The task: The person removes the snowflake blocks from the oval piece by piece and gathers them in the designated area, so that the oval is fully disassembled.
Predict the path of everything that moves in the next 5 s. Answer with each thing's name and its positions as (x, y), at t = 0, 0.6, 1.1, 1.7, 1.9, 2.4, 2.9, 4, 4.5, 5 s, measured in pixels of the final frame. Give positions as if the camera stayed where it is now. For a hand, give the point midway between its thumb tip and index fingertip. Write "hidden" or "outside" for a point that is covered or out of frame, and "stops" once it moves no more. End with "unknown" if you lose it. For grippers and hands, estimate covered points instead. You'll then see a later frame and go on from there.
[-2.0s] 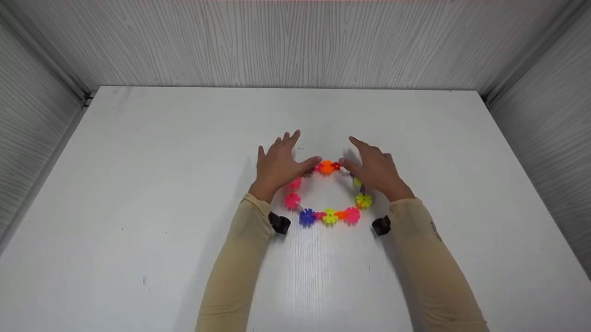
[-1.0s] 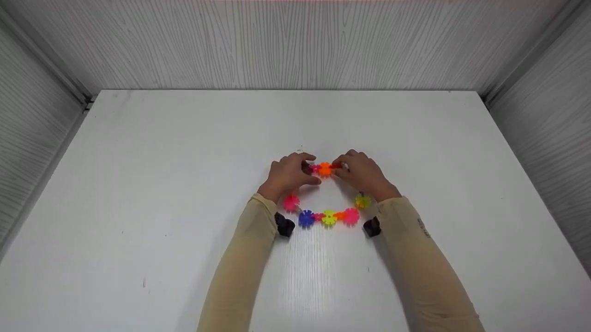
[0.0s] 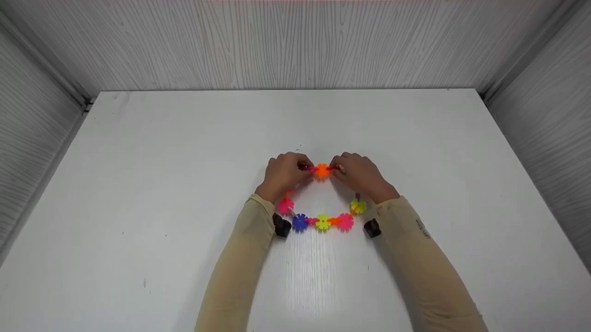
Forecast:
orange snowflake block: (321, 171) (322, 170) (322, 171) (320, 169) (319, 168) (320, 168) (320, 169) (324, 170) (325, 169) (336, 165)

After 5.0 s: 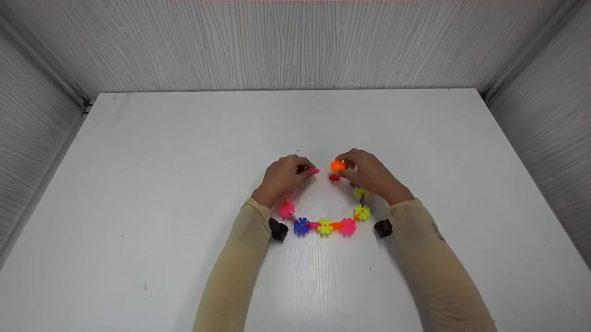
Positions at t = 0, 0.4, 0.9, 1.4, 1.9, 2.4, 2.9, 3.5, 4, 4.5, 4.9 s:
orange snowflake block: (337, 166) (351, 161) (367, 158) (378, 158) (383, 162) (381, 166) stops
right hand: (332, 164) (346, 160) (361, 155) (375, 155) (379, 159) (376, 164) (375, 164) (373, 160) (356, 151) (331, 155) (319, 158)

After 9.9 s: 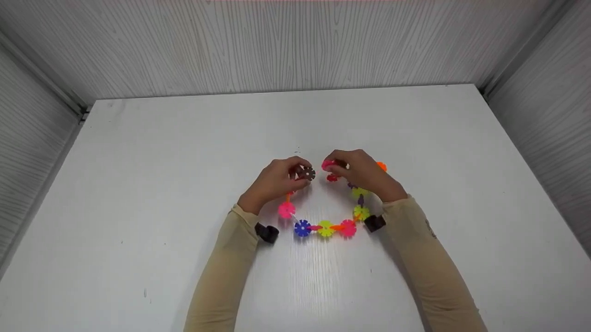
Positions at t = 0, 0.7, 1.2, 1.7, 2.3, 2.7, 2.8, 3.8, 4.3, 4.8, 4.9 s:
pink snowflake block: (328, 165) (353, 156) (363, 179) (363, 179) (363, 179) (363, 178) (363, 177) (408, 164) stops
right hand: (322, 166) (348, 153) (357, 157) (360, 166) (359, 174) (358, 175) (360, 173) (406, 161) (405, 159) (391, 149) (384, 149)

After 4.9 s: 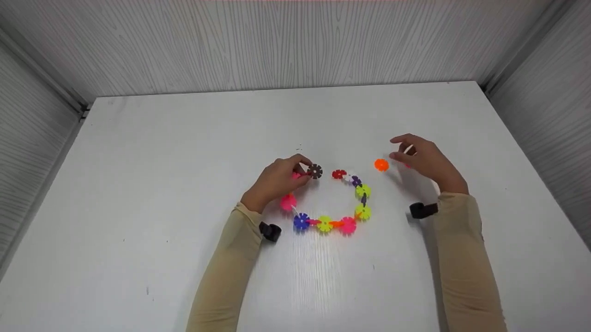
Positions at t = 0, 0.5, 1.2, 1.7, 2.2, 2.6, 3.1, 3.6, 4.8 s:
multicolored snowflake block chain: (325, 224) (322, 228) (321, 231) (318, 231) stops
brown snowflake block: (315, 172) (317, 173) (319, 175) (321, 177) (323, 176) (325, 175) (328, 174) (339, 166) (368, 156)
right hand: (386, 146) (351, 154) (323, 174) (318, 177) (317, 177) (318, 177) (322, 175) (334, 166) (363, 154)

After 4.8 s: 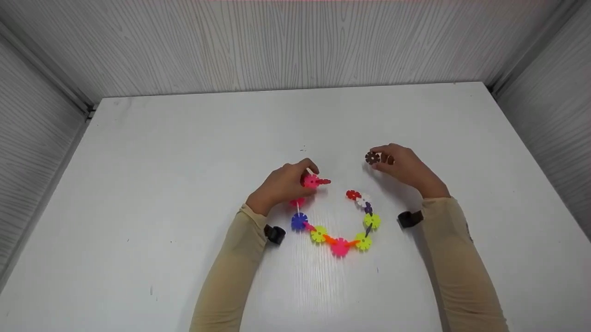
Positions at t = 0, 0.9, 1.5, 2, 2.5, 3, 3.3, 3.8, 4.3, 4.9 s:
brown snowflake block: (372, 158) (378, 163) (372, 170) (370, 170) (372, 169) (372, 169) (372, 169) (372, 169) (372, 169) hidden
right hand: (368, 155) (375, 160) (370, 167) (369, 166) (367, 164) (345, 168) (333, 175) (327, 183) (326, 185) (331, 184)

